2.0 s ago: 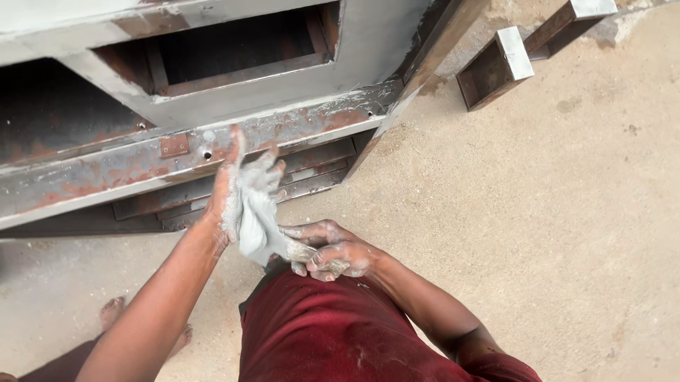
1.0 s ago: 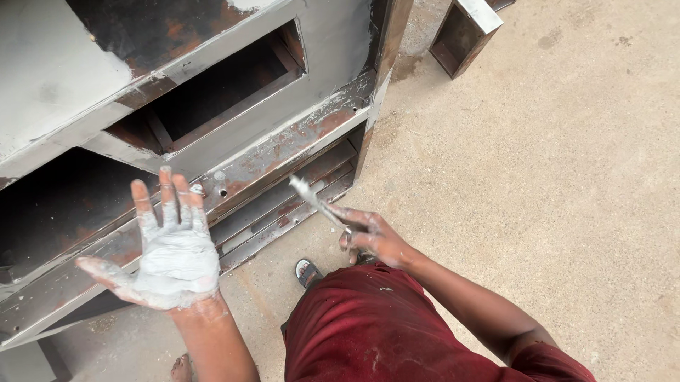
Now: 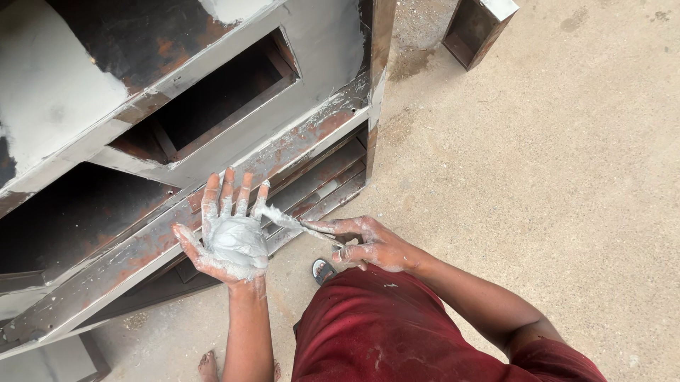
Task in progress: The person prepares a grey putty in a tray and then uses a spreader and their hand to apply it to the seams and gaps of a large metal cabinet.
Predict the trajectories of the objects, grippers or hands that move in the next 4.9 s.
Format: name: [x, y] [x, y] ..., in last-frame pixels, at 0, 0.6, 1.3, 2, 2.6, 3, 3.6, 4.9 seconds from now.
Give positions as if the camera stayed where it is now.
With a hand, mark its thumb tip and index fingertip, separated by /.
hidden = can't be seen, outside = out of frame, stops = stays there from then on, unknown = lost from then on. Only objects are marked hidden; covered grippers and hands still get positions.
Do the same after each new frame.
metal putty spreader: [297, 225] [326, 217] [332, 110] [345, 127] [339, 55] [321, 164] [295, 265] [291, 277]
lump of grey putty: [236, 243] [221, 235] [236, 272] [260, 282] [272, 295] [269, 288] [209, 271] [206, 261]
left hand: [172, 230]/[217, 176] [149, 210]/[197, 165] [172, 255]/[210, 212] [196, 269]/[232, 221] [207, 290]/[238, 236] [212, 273]/[239, 221] [184, 268]/[166, 205] [131, 248]/[183, 191]
right hand: [336, 263]/[312, 228] [352, 219]/[324, 208] [346, 96]/[334, 104] [362, 118]/[349, 124] [367, 52]/[350, 57] [371, 168]/[318, 160] [336, 291]/[290, 258] [328, 292]/[296, 268]

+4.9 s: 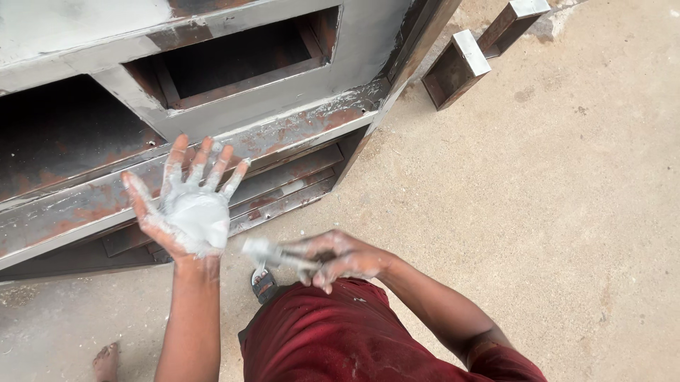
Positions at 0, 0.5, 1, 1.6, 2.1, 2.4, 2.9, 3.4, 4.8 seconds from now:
metal putty spreader: [279, 256] [350, 95] [371, 12] [310, 94] [316, 162] [272, 232] [248, 222] [318, 175] [215, 209]
lump of grey putty: [199, 220] [224, 242] [228, 252] [204, 278] [216, 256] [242, 234] [213, 218] [132, 244] [126, 273]
left hand: [124, 183]/[186, 138] [160, 213]/[202, 175] [162, 235]/[199, 188] [130, 263]/[177, 212] [171, 225]/[189, 186] [229, 179]/[270, 180] [197, 255]/[156, 150] outside/[72, 125] [25, 256]/[89, 198]
right hand: [318, 277]/[284, 248] [366, 87]/[346, 91] outside [325, 73]/[304, 89] [328, 203]/[313, 150] [317, 264]/[280, 232] [284, 275]/[250, 216] [331, 213]/[322, 163] [258, 240]/[224, 198]

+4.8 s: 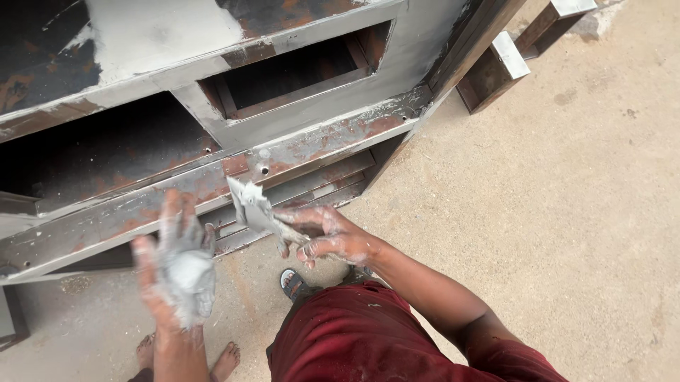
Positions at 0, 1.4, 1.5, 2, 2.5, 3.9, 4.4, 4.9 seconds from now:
metal putty spreader: [266, 218] [421, 100] [417, 89] [253, 151] [229, 279] [384, 98] [179, 161] [174, 270]
lump of grey putty: [189, 276] [212, 256] [204, 264] [128, 298] [186, 283] [126, 288] [60, 295] [43, 325]
left hand: [113, 259]/[157, 205] [122, 259]/[180, 165] [109, 265]/[177, 174] [21, 306]/[110, 212] [148, 240]/[205, 220] [34, 285]/[101, 197] outside/[31, 202] outside/[17, 242]
right hand: [305, 248]/[273, 207] [416, 127]/[418, 85] [417, 107]/[419, 75] [264, 180]/[269, 135] [246, 303]/[224, 271] [375, 119]/[386, 85] [196, 216]/[204, 164] [199, 311]/[177, 263]

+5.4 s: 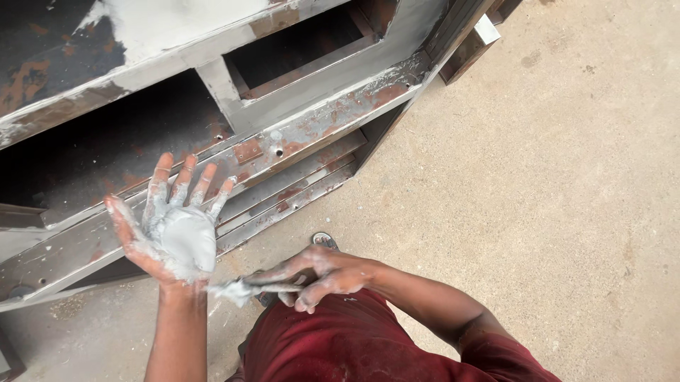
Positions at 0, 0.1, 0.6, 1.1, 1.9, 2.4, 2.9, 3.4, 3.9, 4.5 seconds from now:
metal putty spreader: [253, 289] [307, 212] [340, 87] [283, 106] [230, 220] [256, 242] [399, 62] [191, 174] [179, 302] [149, 290]
lump of grey putty: [186, 239] [189, 236] [217, 262] [186, 278] [166, 246] [128, 247] [147, 265] [85, 313] [137, 312] [96, 301]
left hand: [106, 206]/[171, 157] [105, 207]/[171, 155] [146, 242]/[190, 197] [107, 260]/[161, 211] [144, 248]/[75, 166] outside/[65, 150] [5, 261]/[109, 169] outside/[35, 215] [78, 253]/[165, 240] [74, 343]/outside
right hand: [307, 306]/[260, 283] [337, 239]/[300, 221] [354, 74]/[338, 81] [298, 95]/[275, 107] [276, 269]/[241, 213] [292, 269]/[263, 228] [393, 92]/[398, 57] [210, 215]/[197, 168] [218, 320]/[178, 296] [198, 332]/[150, 277]

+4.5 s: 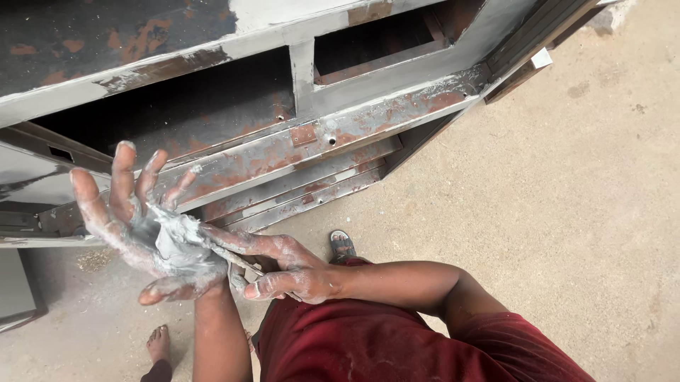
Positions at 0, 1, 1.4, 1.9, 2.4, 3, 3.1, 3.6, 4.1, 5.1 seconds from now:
metal putty spreader: [212, 246] [366, 110] [219, 214] [228, 279] [209, 232] [291, 161] [296, 154] [196, 191] [240, 282] [297, 228]
lump of grey putty: [175, 245] [130, 273] [76, 319] [201, 276] [171, 235] [105, 273] [101, 280] [75, 314] [81, 300] [297, 301]
left hand: [161, 277]/[89, 173] [18, 281]/[81, 179] outside/[16, 226] [157, 197]/[219, 201] [142, 272]/[104, 172] outside/[64, 180] outside/[68, 188] outside/[44, 218] [104, 272]/[90, 191] [293, 281]/[311, 251]
right hand: [251, 293]/[212, 235] [362, 134]/[369, 99] [253, 246]/[223, 206] [263, 298]/[229, 273] [241, 281]/[214, 228] [312, 162]/[280, 165] [315, 151]/[293, 150] [225, 228]/[187, 192] [280, 265]/[250, 269] [342, 190]/[333, 183]

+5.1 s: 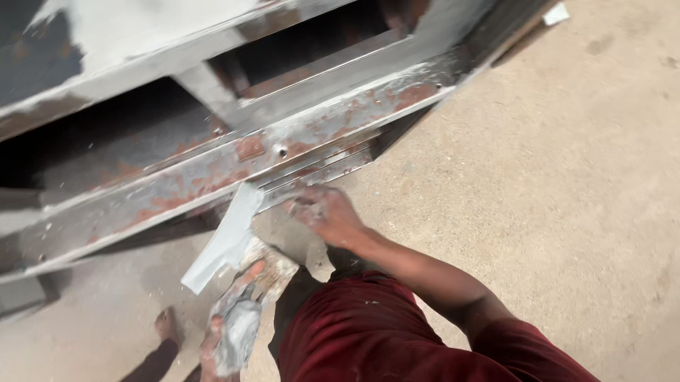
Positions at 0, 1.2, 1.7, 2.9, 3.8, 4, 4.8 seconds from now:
metal putty spreader: [242, 249] [230, 254] [220, 264] [214, 256] [191, 271] [188, 278] [252, 265]
lump of grey putty: [240, 331] [197, 340] [190, 346] [178, 339] [153, 356] [146, 365] [205, 331]
left hand: [228, 316]/[264, 269] [187, 340]/[233, 284] [178, 356]/[242, 285] [185, 320]/[246, 282] [139, 356]/[210, 308] [128, 364]/[202, 314] [131, 328]/[208, 287]
right hand: [289, 208]/[282, 197] [265, 260]/[246, 236] [290, 248]/[255, 219] [364, 99]/[374, 79] [298, 123]/[314, 99] [298, 129]/[309, 110] [262, 283]/[257, 265]

